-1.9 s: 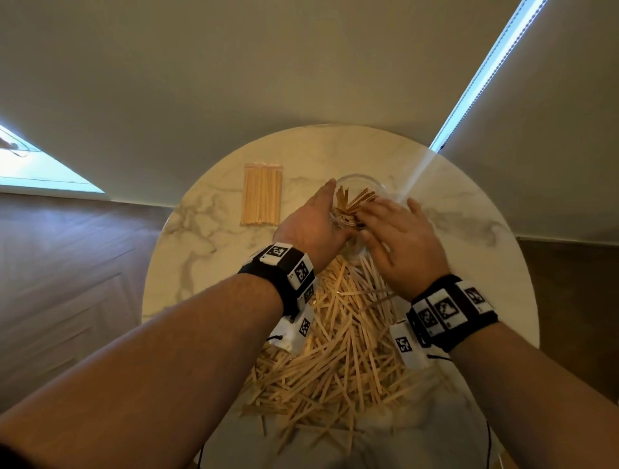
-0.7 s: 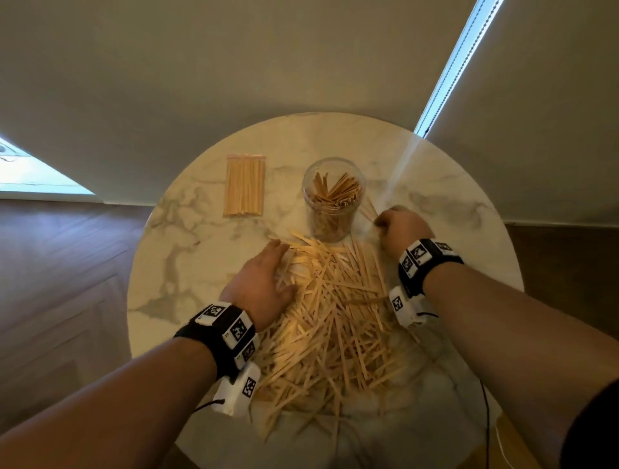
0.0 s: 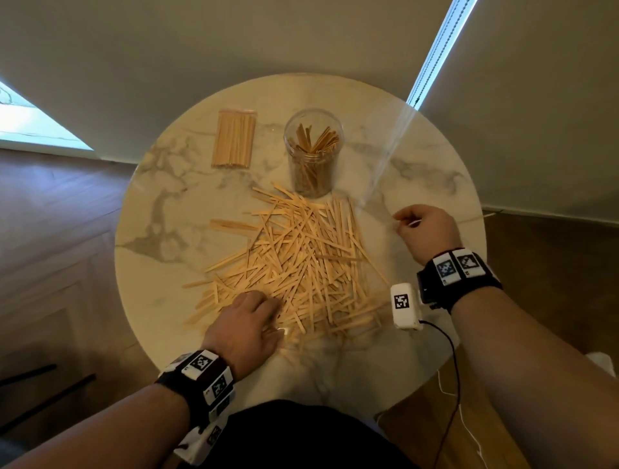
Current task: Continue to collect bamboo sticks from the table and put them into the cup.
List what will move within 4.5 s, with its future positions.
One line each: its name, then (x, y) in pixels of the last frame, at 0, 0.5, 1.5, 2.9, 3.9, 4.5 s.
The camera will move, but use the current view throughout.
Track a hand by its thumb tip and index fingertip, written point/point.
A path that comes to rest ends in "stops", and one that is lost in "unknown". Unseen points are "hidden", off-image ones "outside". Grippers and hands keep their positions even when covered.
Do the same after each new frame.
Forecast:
bundle of bamboo sticks: hidden hidden (332, 217) (333, 220) (293, 172) (273, 168)
left hand: (280, 337)/(278, 307) (287, 360)/(289, 326) (288, 330)/(287, 311) (270, 278)/(279, 243) (296, 155)/(291, 147) (292, 146)/(284, 175)
right hand: (402, 224)/(396, 216) (418, 254)/(414, 248) (307, 229)/(351, 228) (315, 231)/(322, 234) (303, 187)/(297, 196) (265, 201)/(269, 212)

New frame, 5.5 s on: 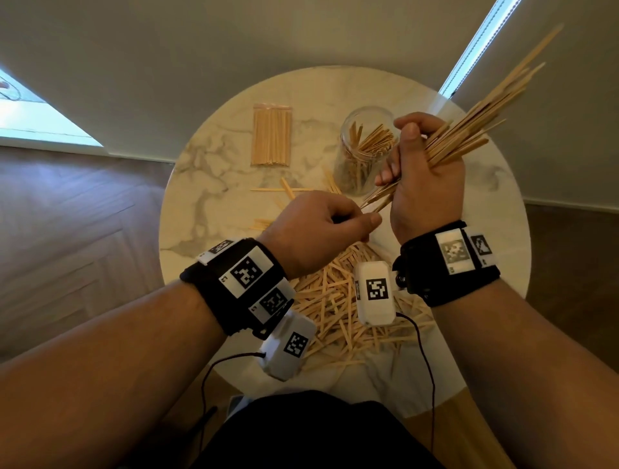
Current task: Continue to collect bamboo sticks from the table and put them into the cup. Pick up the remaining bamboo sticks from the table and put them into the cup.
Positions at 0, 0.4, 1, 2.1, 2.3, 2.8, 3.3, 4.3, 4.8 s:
bundle of bamboo sticks: (455, 137) (481, 139) (408, 149) (324, 243) (322, 251) (396, 206) (405, 101) hidden hidden
left hand: (378, 211)/(364, 238) (313, 226)/(314, 247) (351, 194)/(351, 215) (328, 153)/(331, 178) (294, 155)/(326, 182) (325, 208)/(376, 218) (303, 222)/(301, 214) (311, 225)/(334, 188) (318, 227)/(321, 213)
right hand: (410, 128)/(396, 130) (450, 121)/(430, 127) (376, 133)/(366, 180) (296, 251)/(317, 254) (293, 264)/(309, 265) (347, 190)/(362, 236) (408, 56)/(380, 94) (339, 131)/(334, 109) (365, 143)/(364, 139)

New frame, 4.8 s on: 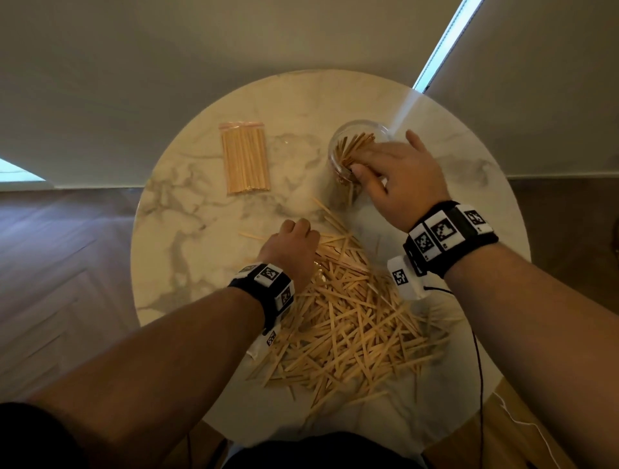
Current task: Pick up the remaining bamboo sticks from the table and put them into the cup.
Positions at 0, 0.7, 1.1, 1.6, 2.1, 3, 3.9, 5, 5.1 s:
bundle of bamboo sticks: hidden (310, 259) (303, 269) (287, 271) (286, 269) (302, 171) (385, 202) (417, 174) (425, 173)
left hand: (315, 256)/(314, 237) (279, 280)/(274, 252) (278, 299)/(261, 267) (260, 288)/(260, 256) (249, 294)/(244, 266) (268, 278)/(265, 266) (405, 239)/(388, 272) (391, 244)/(397, 243) (393, 245)/(400, 244)
right hand: (359, 165)/(355, 158) (343, 262)/(331, 249) (331, 276)/(334, 257) (312, 279)/(305, 253) (304, 271)/(296, 256) (298, 176)/(290, 184) (372, 164)/(363, 174) (410, 150)/(400, 151) (417, 146)/(407, 149)

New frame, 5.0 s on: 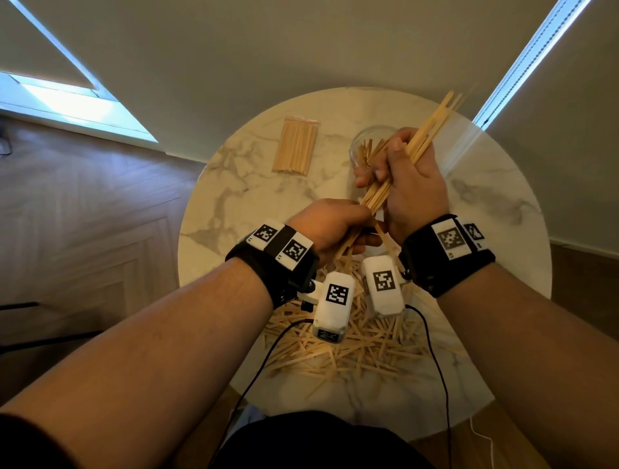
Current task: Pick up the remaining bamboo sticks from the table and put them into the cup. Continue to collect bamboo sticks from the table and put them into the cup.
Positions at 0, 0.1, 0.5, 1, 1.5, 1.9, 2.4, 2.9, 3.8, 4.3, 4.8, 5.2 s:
bundle of bamboo sticks: (401, 166) (406, 166) (419, 177) (366, 192) (407, 129) (332, 160) (309, 205) (382, 145) hidden hidden hidden hidden
left hand: (369, 223)/(375, 224) (370, 224)/(375, 224) (327, 202)/(340, 201) (343, 164)/(346, 162) (301, 207)/(346, 219) (299, 190)/(330, 186) (277, 92)/(307, 116) (331, 133)/(339, 134) (372, 170)/(366, 130) (363, 168)/(364, 128) (363, 167)/(361, 126) (366, 182)/(354, 124)
right hand: (396, 143)/(389, 143) (402, 141)/(394, 142) (429, 140)/(424, 144) (344, 182)/(344, 203) (394, 97)/(368, 133) (285, 150)/(290, 162) (287, 212)/(311, 227) (360, 116)/(359, 161) (393, 122)/(398, 114) (356, 171)/(357, 164) (349, 159)/(358, 159) (379, 182)/(386, 159)

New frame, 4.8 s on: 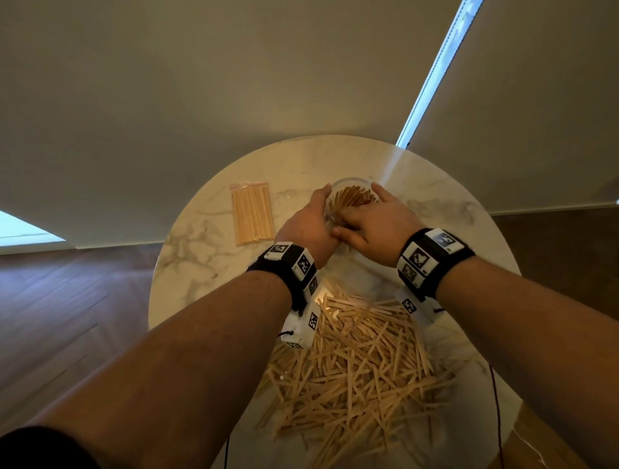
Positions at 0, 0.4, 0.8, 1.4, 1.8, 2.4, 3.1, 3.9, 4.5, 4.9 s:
thick bundle of bamboo sticks: hidden hidden hidden hidden hidden (326, 359) (320, 346) (322, 315) (314, 302) (342, 261)
left hand: (344, 222)/(326, 183) (353, 236)/(319, 183) (344, 412)/(329, 388) (375, 410)/(362, 404) (329, 428)/(286, 398) (303, 393)/(303, 367) (289, 380)/(277, 361) (305, 305)/(244, 297) (288, 277)/(281, 276) (194, 304)/(195, 287)
right hand: (336, 223)/(334, 215) (373, 236)/(368, 212) (460, 415)/(462, 399) (436, 381)/(427, 366) (386, 412)/(350, 367) (350, 355)/(334, 339) (349, 340)/(339, 327) (338, 313)/(311, 289) (318, 307)/(328, 297) (334, 278)/(341, 285)

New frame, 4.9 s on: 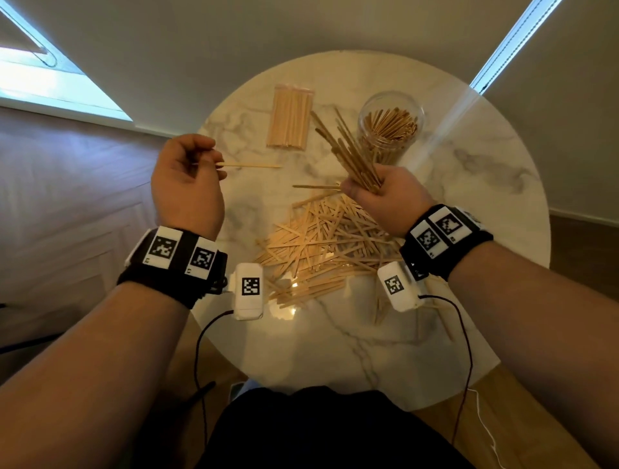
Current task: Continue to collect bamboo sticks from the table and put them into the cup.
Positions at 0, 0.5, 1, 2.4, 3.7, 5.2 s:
thick bundle of bamboo sticks: (356, 166) (351, 171) (327, 196) (445, 74) (423, 131) (327, 198)
left hand: (207, 162)/(210, 146) (298, 183)/(293, 164) (282, 117)/(284, 120) (308, 176)/(347, 189) (314, 215)/(321, 214) (259, 79)/(306, 106)
right hand: (342, 182)/(347, 191) (327, 182)/(330, 205) (317, 219)/(341, 226) (434, 21)/(414, 105) (439, 78)/(409, 136) (311, 216)/(327, 218)

